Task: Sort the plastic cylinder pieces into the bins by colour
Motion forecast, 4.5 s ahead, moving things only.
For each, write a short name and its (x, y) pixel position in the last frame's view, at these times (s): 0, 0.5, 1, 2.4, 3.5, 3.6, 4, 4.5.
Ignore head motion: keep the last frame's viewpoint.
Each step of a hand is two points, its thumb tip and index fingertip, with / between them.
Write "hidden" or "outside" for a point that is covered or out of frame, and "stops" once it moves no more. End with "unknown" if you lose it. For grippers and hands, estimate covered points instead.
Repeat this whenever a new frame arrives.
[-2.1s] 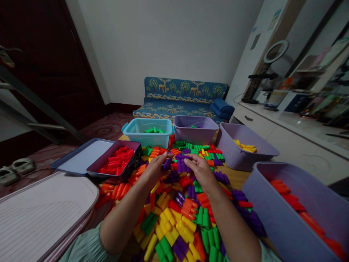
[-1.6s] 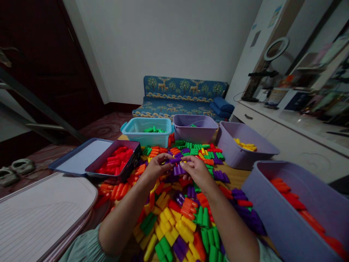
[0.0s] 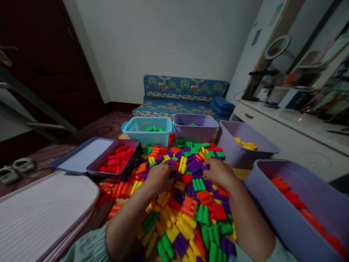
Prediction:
bunch of purple cylinder pieces: (173, 175) (173, 165) (174, 164) (190, 129) hidden hidden hidden hidden
left hand: (172, 179)/(178, 173) (178, 166)/(173, 171) (179, 160)/(175, 169) (190, 117)/(192, 118) (180, 175)/(184, 163) (180, 178)/(185, 166) (176, 178)/(184, 166) (173, 178)/(184, 166)
right hand: (206, 171)/(204, 169) (196, 173)/(190, 162) (194, 176)/(193, 164) (197, 129)/(199, 124) (201, 167)/(196, 161) (199, 172)/(195, 164) (196, 180)/(190, 164) (195, 183)/(189, 166)

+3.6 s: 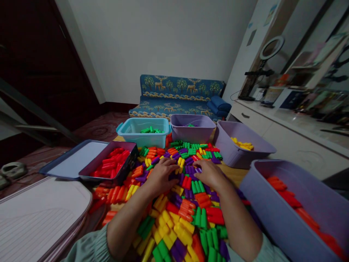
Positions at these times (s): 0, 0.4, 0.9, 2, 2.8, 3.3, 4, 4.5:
bunch of purple cylinder pieces: (191, 171) (190, 171) (191, 174) (189, 172) (180, 168) hidden hidden hidden
left hand: (178, 181)/(182, 168) (174, 181)/(181, 168) (170, 180)/(181, 168) (169, 179)/(174, 173) (173, 173)/(181, 165) (182, 134)/(186, 132) (185, 127)/(186, 131) (188, 126)/(183, 132)
right hand: (197, 174)/(192, 165) (194, 182)/(187, 166) (192, 186)/(187, 168) (195, 175)/(191, 168) (184, 174)/(178, 169) (191, 135)/(188, 137) unknown

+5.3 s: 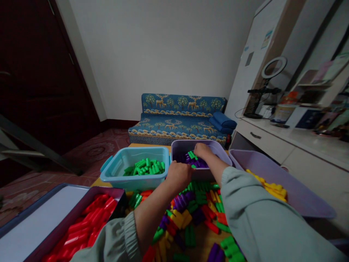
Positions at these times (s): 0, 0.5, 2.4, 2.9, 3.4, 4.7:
bunch of green cylinder pieces: (192, 155) (197, 166) (202, 157) (148, 152) hidden hidden
pile of mixed-colour cylinder pieces: (188, 220) (188, 220) (188, 220) (188, 220) (188, 220) outside
right hand: (194, 153)/(193, 150) (193, 164)/(193, 159) (197, 156)/(197, 154) (143, 137)/(149, 144) (183, 175)/(176, 173) outside

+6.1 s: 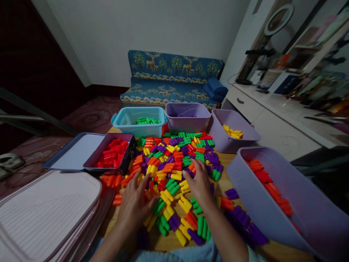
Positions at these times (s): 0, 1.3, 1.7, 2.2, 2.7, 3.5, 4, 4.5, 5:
pile of mixed-colour cylinder pieces: (173, 180) (174, 180) (172, 178) (171, 176) (171, 171) (172, 165) stops
purple cylinder piece: (257, 234) (257, 234) (257, 234) (257, 234) (257, 234) (230, 212) (217, 202) (217, 207) (212, 190)
green cylinder piece: (162, 226) (162, 226) (162, 226) (162, 226) (162, 226) (162, 226) (171, 207) (178, 209) (182, 209)
left hand: (154, 192)/(150, 175) (137, 233)/(144, 204) (140, 247)/(150, 205) (147, 248)/(165, 211) (177, 221)/(181, 198) (156, 231)/(174, 205) (164, 215)/(172, 193) (170, 215)/(179, 203) (179, 216)/(181, 207)
right hand: (186, 171)/(191, 160) (218, 206)/(212, 188) (197, 220)/(194, 194) (193, 229)/(188, 197) (184, 211)/(186, 192) (228, 196)/(217, 177) (218, 205)/(212, 185) (217, 208)/(209, 192) (212, 190)/(203, 178)

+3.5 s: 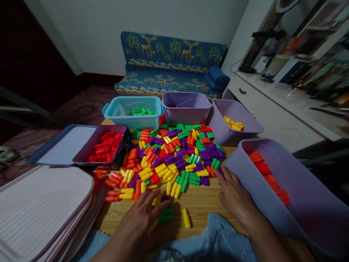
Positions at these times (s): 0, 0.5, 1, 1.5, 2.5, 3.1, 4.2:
purple cylinder piece: (227, 204) (216, 195) (215, 200) (211, 184) (219, 189) (193, 162) hidden
green cylinder piece: (166, 215) (169, 204) (174, 207) (178, 204) (169, 147) hidden hidden
bunch of purple cylinder pieces: hidden hidden hidden hidden hidden (180, 158) (174, 153)
left hand: (153, 224)/(171, 199) (161, 209)/(169, 187) (167, 208)/(176, 197) (176, 209)/(178, 200) (168, 151)/(167, 142) (173, 161)/(172, 154) (167, 154)/(168, 150)
right hand: (227, 189)/(216, 170) (216, 197)/(210, 178) (215, 201)/(208, 186) (211, 184)/(201, 171) (221, 190)/(211, 187) (189, 164)/(192, 154) (186, 156)/(183, 144)

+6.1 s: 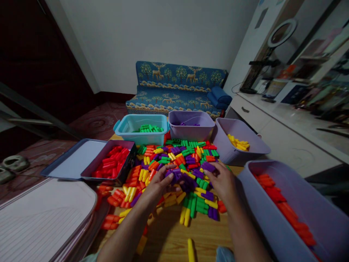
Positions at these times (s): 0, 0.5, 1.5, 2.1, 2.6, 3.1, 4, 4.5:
bunch of purple cylinder pieces: (176, 175) (182, 176) (185, 173) (184, 160) hidden hidden hidden hidden
yellow cylinder piece: hidden hidden hidden hidden hidden hidden (167, 179) (171, 166)
yellow cylinder piece: hidden hidden hidden hidden hidden hidden (188, 171) (193, 165)
left hand: (176, 173)/(175, 167) (177, 177)/(179, 170) (174, 174)/(174, 168) (184, 159)/(183, 153) (179, 142)/(179, 135) (162, 167)/(165, 166) (168, 181)/(168, 180) (176, 164)/(175, 159)
right hand: (205, 170)/(205, 166) (183, 179)/(182, 172) (187, 173)/(186, 170) (181, 162)/(181, 157) (187, 137)/(190, 132) (194, 176)/(189, 170) (188, 178)/(191, 173) (191, 163)/(193, 160)

